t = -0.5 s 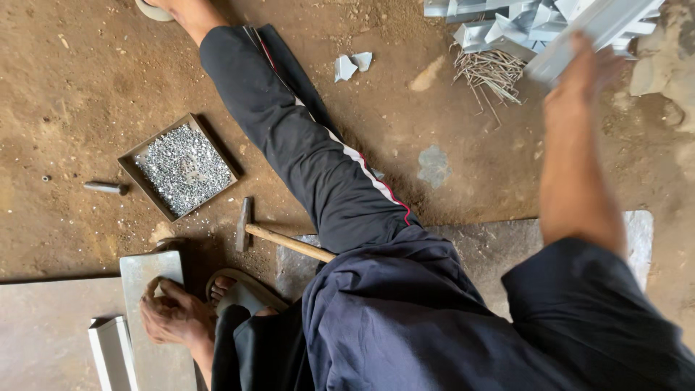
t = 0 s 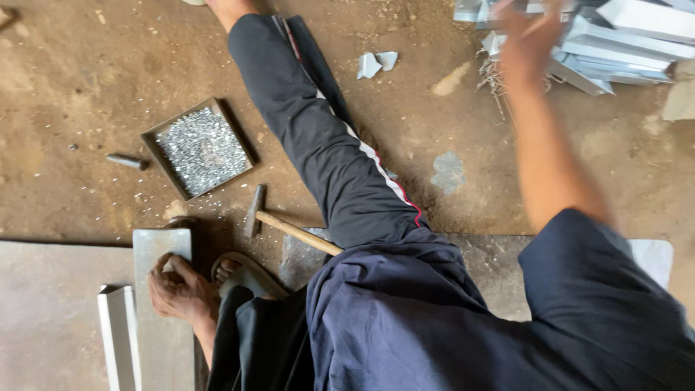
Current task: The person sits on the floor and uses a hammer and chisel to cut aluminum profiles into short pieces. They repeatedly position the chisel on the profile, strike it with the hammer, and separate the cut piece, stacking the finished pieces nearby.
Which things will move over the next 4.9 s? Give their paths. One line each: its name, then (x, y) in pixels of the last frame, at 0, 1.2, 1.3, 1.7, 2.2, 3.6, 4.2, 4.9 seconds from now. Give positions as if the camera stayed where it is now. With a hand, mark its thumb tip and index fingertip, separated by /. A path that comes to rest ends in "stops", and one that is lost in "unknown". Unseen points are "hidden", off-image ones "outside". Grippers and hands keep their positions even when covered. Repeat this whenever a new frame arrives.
wide ridged aluminum profile: (117, 341) (38, 388) outside (108, 267) (154, 254) (140, 362) stops
small sheet-metal piece: hidden hidden hidden hidden hidden (301, 147) (196, 261) (192, 249)
left hand: (170, 256)/(169, 256) (86, 353)/(38, 354) (61, 363)/outside (134, 273)/(111, 257) (182, 265)/(157, 252) (180, 302)/(163, 289) (203, 256)/(157, 230) (207, 246)/(209, 247)
right hand: (511, 2)/outside (319, 140)/(330, 140) (303, 144)/(308, 139) (181, 300)/(149, 243) (201, 281)/(178, 241) (312, 153)/(296, 134) (215, 264)/(185, 261) (204, 256)/(172, 251)

